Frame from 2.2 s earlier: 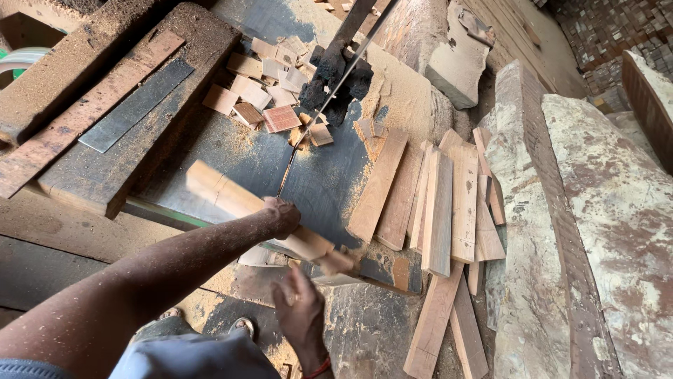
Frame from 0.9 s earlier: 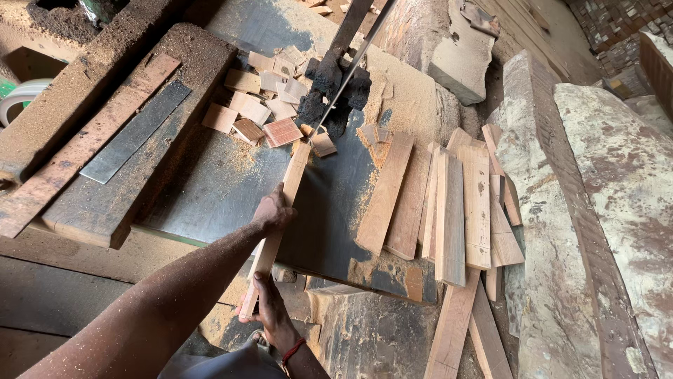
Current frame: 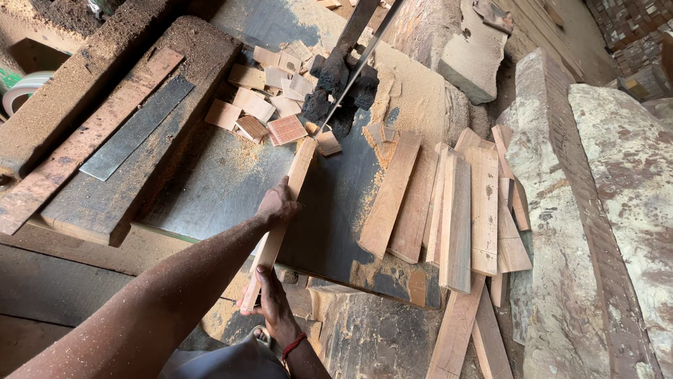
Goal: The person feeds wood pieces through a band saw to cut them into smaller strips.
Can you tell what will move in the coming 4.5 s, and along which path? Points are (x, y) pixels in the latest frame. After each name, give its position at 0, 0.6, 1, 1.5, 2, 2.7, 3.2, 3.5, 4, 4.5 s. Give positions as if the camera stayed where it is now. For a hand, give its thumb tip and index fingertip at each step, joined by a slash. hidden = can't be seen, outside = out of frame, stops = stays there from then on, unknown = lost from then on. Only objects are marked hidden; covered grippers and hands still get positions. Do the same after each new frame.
light wooden plank with notched ends: (280, 224) (278, 222) (279, 223) (280, 220) (280, 219) (281, 215) (281, 212) stops
left hand: (296, 205)/(280, 176) (296, 203)/(282, 175) (296, 204)/(282, 174) (297, 202)/(286, 173) (298, 201)/(284, 173) (299, 198)/(288, 171) (297, 196)/(285, 169) (296, 194)/(286, 170) (297, 192)/(287, 167) (298, 189)/(287, 163)
right hand: (263, 269)/(251, 271) (263, 266)/(256, 267) (264, 264)/(258, 264) (265, 262)/(259, 262) (265, 260)/(256, 264) (266, 257)/(261, 260) (266, 255)/(262, 254) (266, 252)/(261, 252) (267, 249)/(259, 251) (267, 246)/(261, 247)

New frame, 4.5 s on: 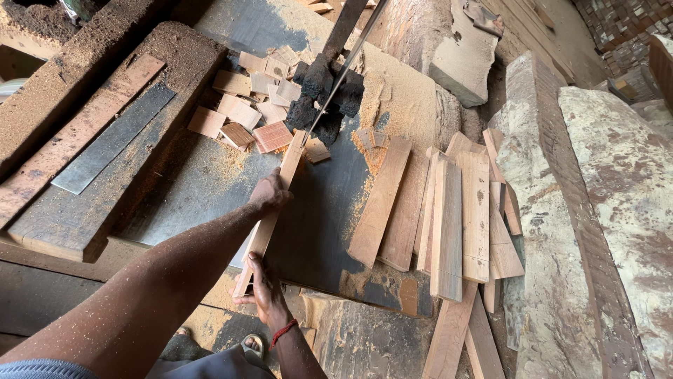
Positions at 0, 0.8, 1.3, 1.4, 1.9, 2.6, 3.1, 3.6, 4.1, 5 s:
light wooden plank with notched ends: (270, 215) (269, 218) (259, 249) (262, 259) (282, 277) (264, 262) (265, 250) (265, 240) stops
left hand: (289, 196)/(277, 169) (289, 200)/(276, 176) (281, 233)/(277, 227) (279, 240)/(263, 212) (268, 247)/(275, 255) (288, 244)/(277, 236) (281, 232)/(266, 193) (280, 223)/(267, 186) (283, 221)/(269, 182) (282, 218)/(269, 180)
right hand: (255, 255)/(251, 256) (256, 263)/(253, 260) (242, 306)/(238, 299) (243, 312)/(239, 309) (306, 324)/(248, 322) (255, 313)/(240, 318) (252, 300)/(248, 294) (251, 289)/(244, 288) (253, 284)/(247, 282) (254, 282)/(249, 279)

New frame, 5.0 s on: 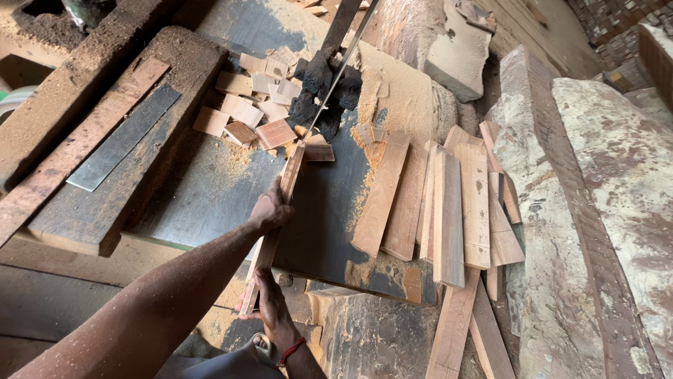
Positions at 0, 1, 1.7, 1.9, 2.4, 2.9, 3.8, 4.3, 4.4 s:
light wooden plank with notched ends: (273, 228) (271, 228) (272, 224) (273, 223) (273, 218) (274, 215) (276, 212) stops
left hand: (287, 211)/(273, 175) (286, 210)/(273, 174) (285, 207)/(274, 172) (286, 206)/(274, 171) (291, 201)/(276, 173) (291, 197)/(277, 166) (291, 192)/(281, 163) (293, 189)/(285, 170) (292, 190)/(282, 164)
right hand: (262, 272)/(257, 271) (260, 268)/(251, 269) (262, 266)/(252, 266) (262, 265)/(252, 265) (265, 260)/(252, 263) (266, 257)/(254, 258) (266, 248)/(258, 250) (268, 244)/(261, 244) (268, 243)/(261, 244)

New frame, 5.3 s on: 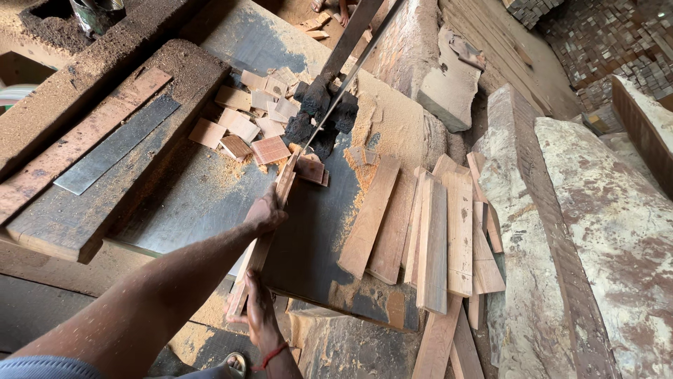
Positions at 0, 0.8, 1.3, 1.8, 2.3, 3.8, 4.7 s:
light wooden plank with notched ends: (264, 235) (277, 242) (279, 236) (280, 235) (279, 230) (286, 268) (275, 249)
left hand: (281, 215)/(270, 183) (291, 223)/(277, 190) (296, 213)/(284, 181) (297, 210)/(283, 179) (295, 209)/(282, 177) (306, 291)/(274, 252) (287, 252)/(272, 212)
right hand: (255, 273)/(252, 272) (271, 283)/(259, 287) (275, 270)/(266, 270) (275, 266)/(264, 267) (274, 265)/(268, 262) (263, 352)/(281, 332) (254, 316)/(279, 281)

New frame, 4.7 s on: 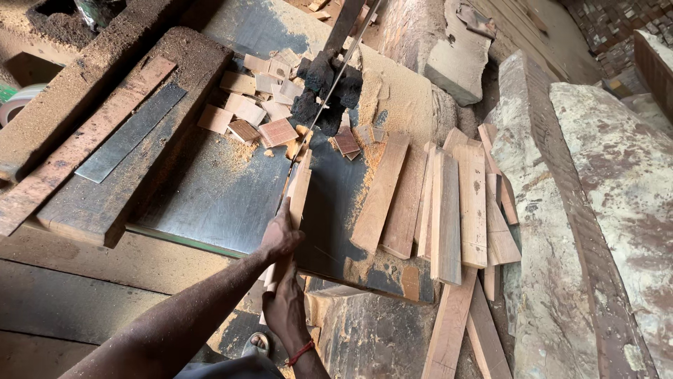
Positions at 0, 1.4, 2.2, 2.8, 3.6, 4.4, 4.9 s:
light wooden plank with notched ends: (288, 230) (284, 216) (287, 214) (287, 212) (288, 210) (298, 239) (313, 252)
left hand: (300, 232)/(283, 194) (297, 215)/(281, 181) (297, 212)/(285, 177) (299, 208)/(287, 173) (300, 205)/(286, 170) (309, 243)/(293, 206) (331, 259)/(314, 219)
right hand: (272, 294)/(293, 259) (270, 278)/(295, 250) (271, 267)/(295, 239) (272, 259)/(292, 233) (270, 254)/(289, 233) (273, 304)/(300, 273) (282, 326)/(304, 291)

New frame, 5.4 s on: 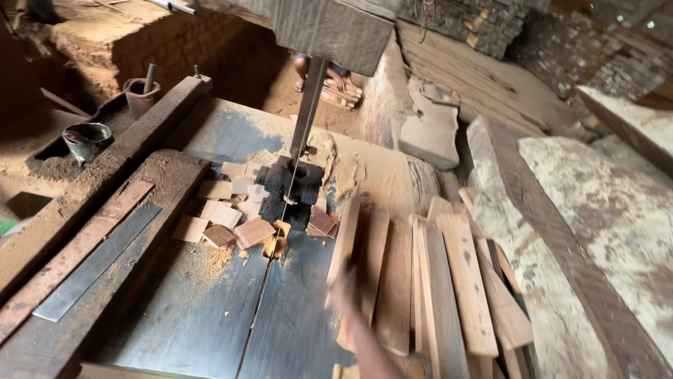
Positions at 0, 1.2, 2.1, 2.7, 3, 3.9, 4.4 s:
plain tan wooden plank: (367, 274) (362, 238) (332, 317) (250, 323) (256, 311) (257, 292) (257, 289)
left hand: (259, 312)/(248, 299) (224, 362)/(220, 348) (228, 370)/(228, 358) (281, 300)/(244, 268) (270, 294)/(252, 256) (271, 278)/(252, 241) (270, 277)/(252, 239)
right hand: (329, 285)/(349, 255) (340, 284)/(366, 266) (322, 370)/(321, 347) outside/(248, 360) outside/(242, 368) (224, 376)/(243, 360) (224, 373)/outside

